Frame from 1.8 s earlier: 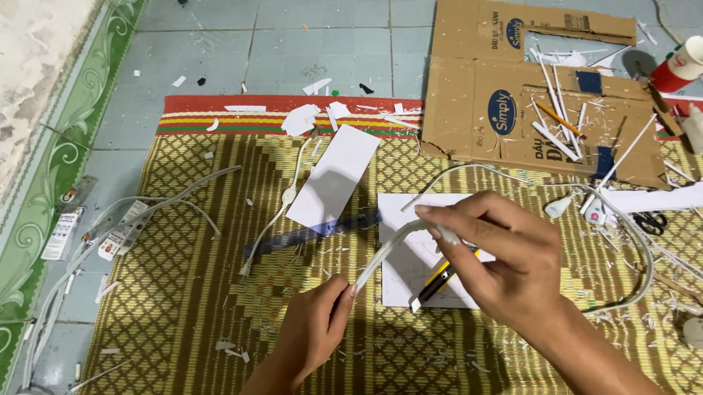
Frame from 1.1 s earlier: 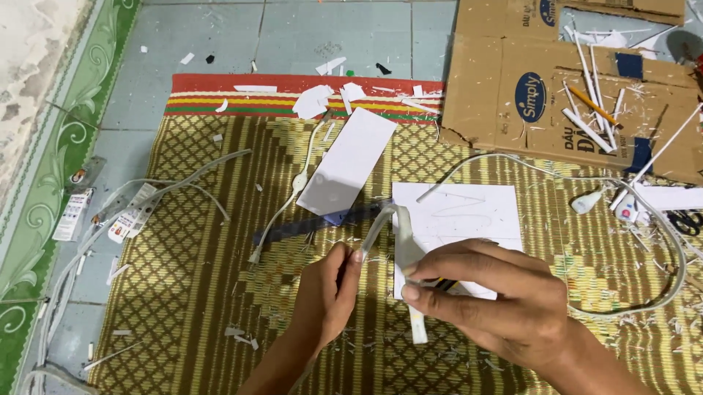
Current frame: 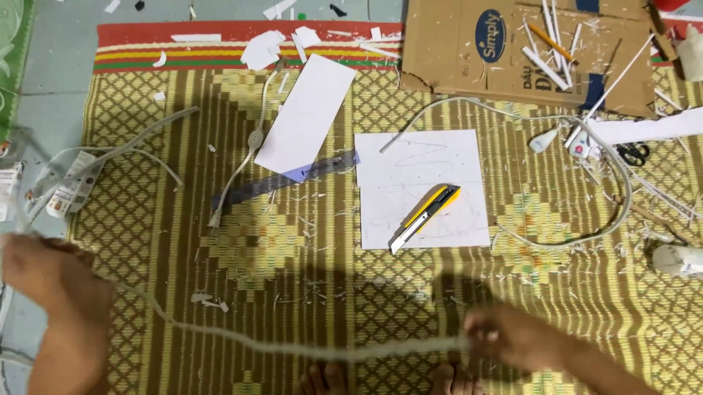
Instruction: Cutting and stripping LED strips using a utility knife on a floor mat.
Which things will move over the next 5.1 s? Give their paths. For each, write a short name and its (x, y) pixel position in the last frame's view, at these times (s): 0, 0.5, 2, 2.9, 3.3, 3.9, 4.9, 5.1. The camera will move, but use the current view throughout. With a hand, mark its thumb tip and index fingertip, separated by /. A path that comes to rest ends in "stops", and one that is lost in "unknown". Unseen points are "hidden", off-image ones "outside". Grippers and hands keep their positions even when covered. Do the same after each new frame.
long white LED strip: (247, 342) (263, 292) (272, 346) (213, 365) (207, 349) (383, 295) (332, 313) (301, 341)
left hand: (22, 241)/(46, 244) outside/(3, 260) (95, 309)/(86, 310) (46, 243)/(30, 238) (66, 215)/(64, 222) (395, 220)/(405, 214) (377, 227)/(378, 211) (384, 229)/(390, 210)
right hand: (469, 346)/(477, 350) (475, 211)/(464, 205) (439, 164)/(427, 168) (469, 179)/(465, 185) (402, 175)/(390, 177) (393, 228)/(392, 201) (421, 188)/(410, 181) (420, 204)/(413, 192)

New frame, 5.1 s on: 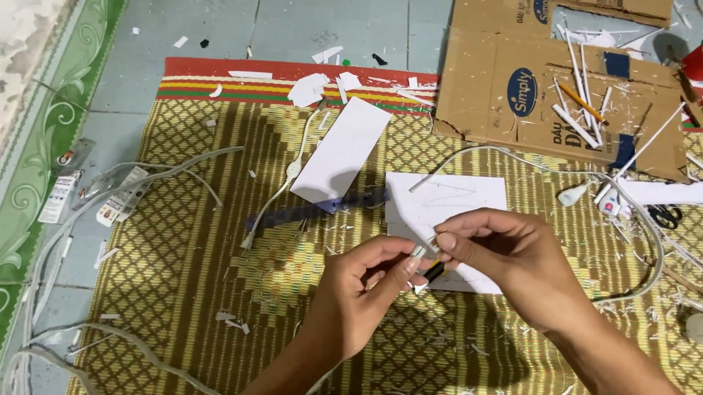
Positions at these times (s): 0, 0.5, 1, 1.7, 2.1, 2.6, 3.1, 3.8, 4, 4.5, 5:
long white LED strip: (327, 374) (410, 267) (373, 285) (371, 286) (415, 275) (420, 284) (375, 283) (366, 260) (365, 260) (366, 262) (412, 254)
tiny two-pin connector: (433, 240) (429, 255) (432, 261) (432, 263) (442, 262) (469, 251) (463, 247) (446, 227) (435, 236) (427, 243) (427, 247)
left hand: (415, 273)/(421, 255) (412, 278)/(420, 257) (410, 280)/(422, 260) (410, 285)/(423, 262) (414, 282)/(426, 276) (415, 285)/(427, 280) (414, 290)/(425, 283) (407, 258)/(421, 250) stops
right hand: (447, 251)/(440, 238) (445, 262)/(438, 254) (446, 265)/(442, 256) (448, 270)/(444, 261) (462, 273)/(457, 264) (483, 253)/(478, 254) (482, 258)/(458, 230) (455, 243)/(449, 201) (449, 246)/(441, 234) (449, 250)/(442, 238) (446, 255)/(439, 243)

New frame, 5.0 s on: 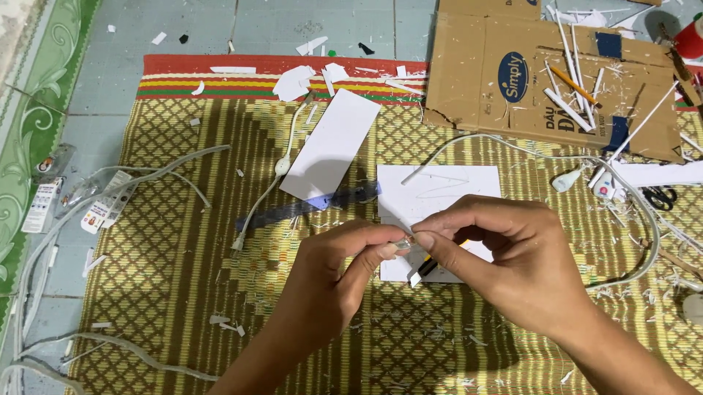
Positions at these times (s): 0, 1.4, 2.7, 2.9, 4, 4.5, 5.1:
long white LED strip: (395, 247) (398, 249) (402, 248) (406, 252) (403, 259) (406, 257) (407, 255)
tiny two-pin connector: (410, 239) (413, 244) (413, 241) (416, 246) (413, 254) stops
left hand: (387, 252)/(403, 242) (388, 256)/(405, 240) (396, 261)/(405, 244) (398, 266)/(404, 252) (398, 273)/(401, 266) (391, 273)/(400, 286) (405, 268)/(413, 283)
right hand: (430, 246)/(422, 234) (427, 251)/(421, 241) (427, 250)/(421, 243) (432, 258)/(428, 248) (430, 259)/(419, 249) (427, 259)/(422, 255) (424, 274)/(443, 283)

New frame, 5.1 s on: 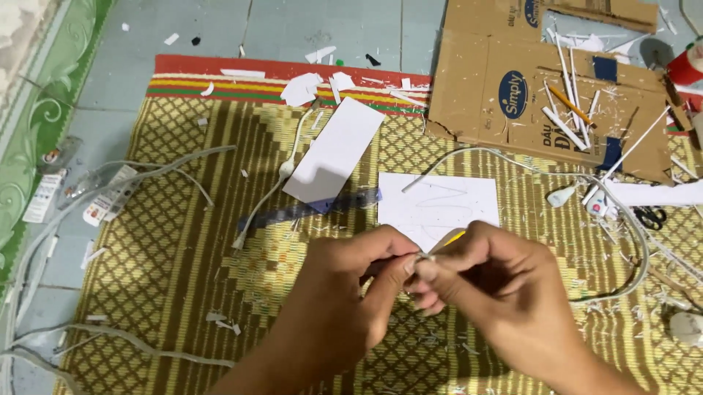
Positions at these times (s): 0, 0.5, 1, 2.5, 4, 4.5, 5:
long white LED strip: (417, 258) (357, 312) (396, 276) (417, 282) (298, 337) (247, 338) (245, 329)
short white cord with inline controller: (287, 168) (287, 168) (287, 168) (287, 168) (287, 168) (262, 169) (297, 105)
tiny two-pin connector: (424, 257) (424, 229) (425, 248) (445, 262) hidden hidden hidden
left hand: (416, 270)/(423, 285) (390, 244)/(400, 265) (402, 251)/(422, 292) (418, 266)/(422, 315) (266, 223)/(269, 227) (186, 285)/(184, 280) (192, 252)/(204, 253)
right hand: (431, 278)/(450, 288) (444, 267)/(432, 215) (443, 257)/(425, 249) (462, 265)/(440, 257) (446, 209)/(434, 240) (272, 227)/(266, 226) (310, 131)/(290, 106)

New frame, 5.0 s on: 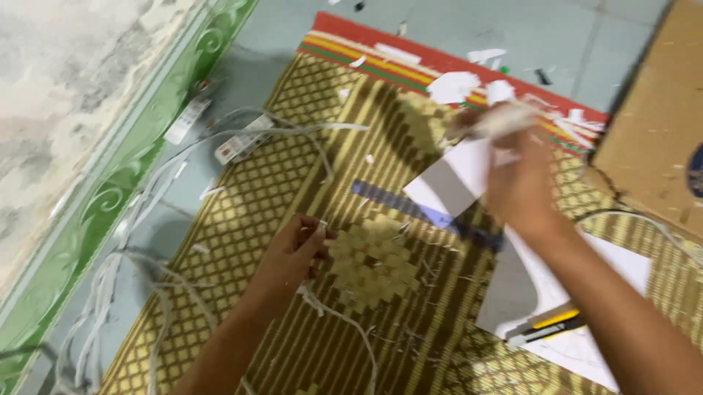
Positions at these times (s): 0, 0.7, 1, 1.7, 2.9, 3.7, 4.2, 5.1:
long white LED strip: (351, 324) (507, 377) (505, 384) outside outside outside outside outside
short white cord with inline controller: (503, 121) outside outside outside (627, 298) (576, 280) (582, 280) (533, 262)
left hand: (322, 229)/(327, 232) (541, 293)/(543, 294) (536, 319)/(536, 307) (585, 327)/(595, 324) outside (582, 358)/(577, 339) outside (236, 180)/(239, 174)
right hand: (496, 150)/(491, 119) outside outside (650, 366)/(652, 360) (622, 383)/outside (701, 366)/outside (622, 351)/outside (504, 369)/(486, 363)

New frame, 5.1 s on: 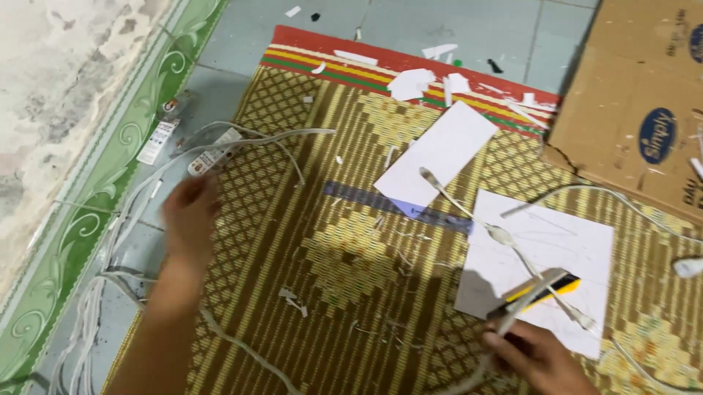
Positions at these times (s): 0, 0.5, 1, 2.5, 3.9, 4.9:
long white LED strip: (467, 382) (491, 377) (522, 321) (615, 303) (558, 264) (549, 242)
yellow and black utility knife: (538, 294) (538, 294) (538, 294) (693, 296) (626, 317) (563, 282)
left hand: (211, 183)/(214, 177) (160, 216)/(146, 211) (503, 352)/(503, 348) (589, 342)/(583, 327) (555, 275)/(556, 277) (537, 250)/(546, 263)
right hand: (493, 344)/(478, 340) (527, 359)/(507, 349) (550, 310)/(525, 308) (645, 288)/(615, 296) (639, 332)/(639, 351) (556, 283)/(574, 300)

